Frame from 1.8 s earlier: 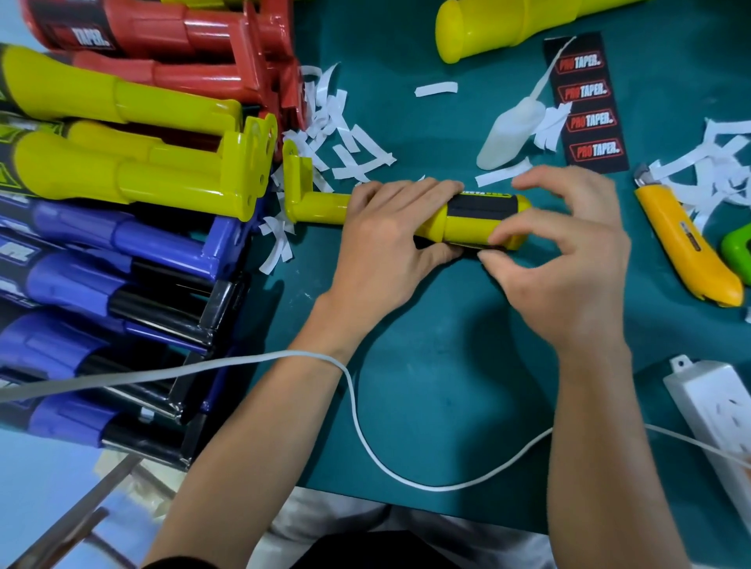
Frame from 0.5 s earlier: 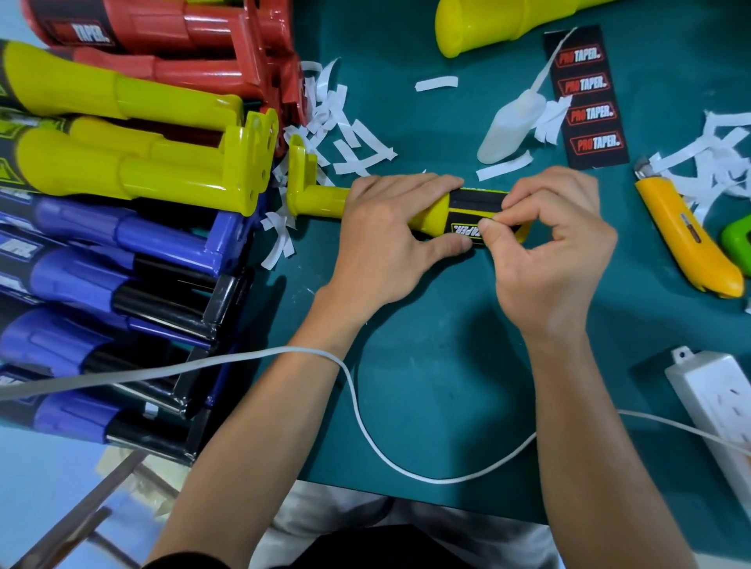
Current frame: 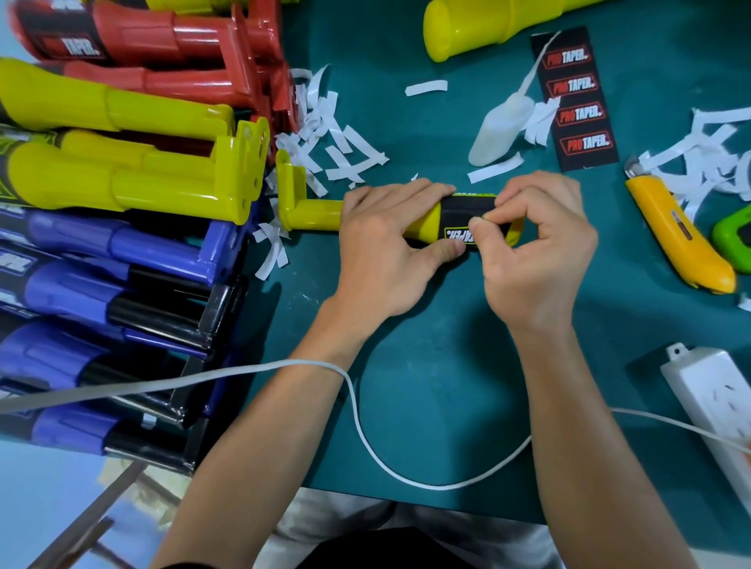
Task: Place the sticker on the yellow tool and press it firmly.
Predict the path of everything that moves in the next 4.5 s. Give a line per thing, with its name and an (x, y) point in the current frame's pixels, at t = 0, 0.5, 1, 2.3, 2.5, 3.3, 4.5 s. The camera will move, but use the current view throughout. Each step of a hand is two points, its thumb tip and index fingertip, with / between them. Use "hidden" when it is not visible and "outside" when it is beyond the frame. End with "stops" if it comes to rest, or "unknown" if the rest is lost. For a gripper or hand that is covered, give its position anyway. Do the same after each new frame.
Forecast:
translucent white glue bottle: (502, 128) (502, 128) (502, 128) (502, 128) (502, 128) (502, 128) (526, 128)
left hand: (465, 246)/(445, 192) (472, 241)/(456, 193) (460, 237)/(456, 199) (466, 232)/(458, 207) (463, 230)/(458, 206) (451, 223)/(457, 207) (473, 254)/(455, 206)
right hand: (481, 220)/(491, 230) (480, 234)/(488, 241) (482, 234)/(497, 226) (496, 242)/(510, 239) (491, 247)/(522, 224) (481, 276)/(481, 215) (506, 151)/(526, 115)

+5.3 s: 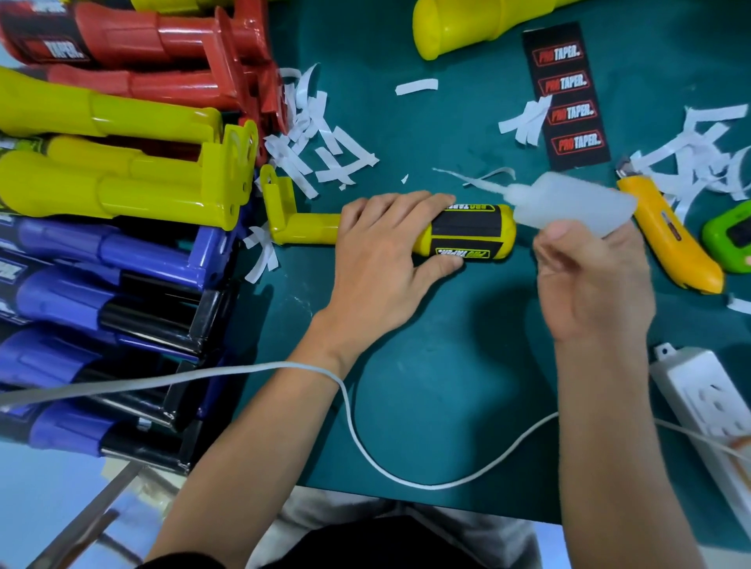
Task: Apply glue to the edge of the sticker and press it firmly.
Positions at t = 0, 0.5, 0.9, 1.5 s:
translucent white glue bottle: (569, 204) (606, 208) hidden hidden
right hand: (543, 231)/(564, 196) (551, 212)/(575, 185) unknown

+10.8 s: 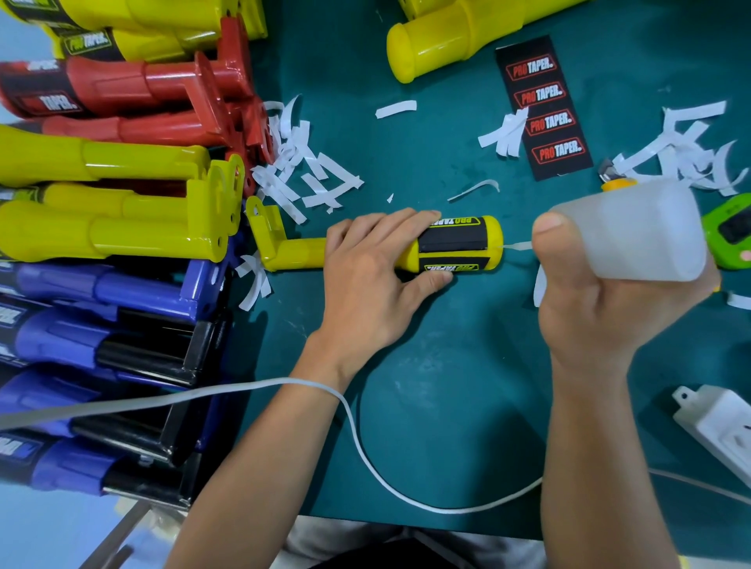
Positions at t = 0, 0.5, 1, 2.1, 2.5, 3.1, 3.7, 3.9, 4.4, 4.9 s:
translucent white glue bottle: hidden hidden hidden (560, 216) (638, 194) (595, 175) (560, 173) (547, 172) stops

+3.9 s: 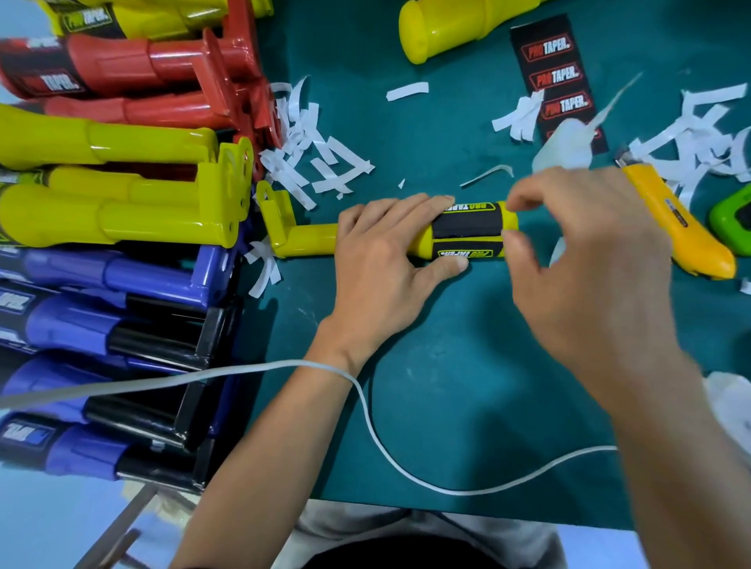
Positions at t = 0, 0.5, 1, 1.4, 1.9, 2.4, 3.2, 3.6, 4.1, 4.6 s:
right hand: (523, 230)/(525, 210) (489, 258)/(502, 245) (498, 240)/(504, 253) (499, 237)/(506, 250) (497, 237)/(505, 249) (495, 237)/(506, 245) (491, 253)/(528, 238) (493, 257)/(528, 238) (488, 251)/(515, 220) (484, 245)/(508, 216)

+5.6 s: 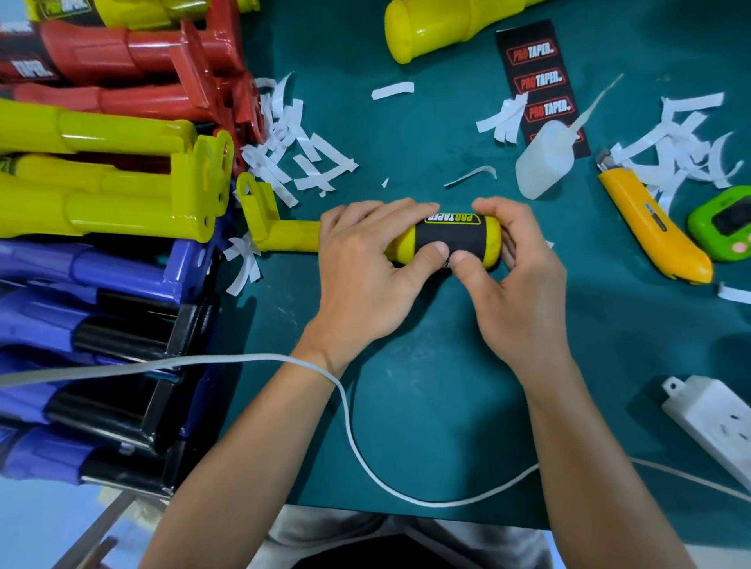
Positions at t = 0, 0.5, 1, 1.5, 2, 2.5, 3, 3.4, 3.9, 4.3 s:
left hand: (443, 243)/(434, 208) (424, 257)/(431, 209) (423, 248)/(433, 207) (424, 250)/(433, 209) (421, 256)/(431, 207) (406, 220)/(423, 201) (400, 218)/(418, 200) (399, 221)/(419, 202) (435, 228)/(422, 206) (435, 224)/(420, 201)
right hand: (460, 253)/(473, 209) (462, 256)/(467, 215) (463, 258)/(467, 218) (437, 239)/(463, 220) (473, 244)/(462, 216) (484, 242)/(466, 214) (445, 239)/(461, 217) (489, 247)/(468, 210) (484, 235)/(466, 202) (462, 238)/(456, 213)

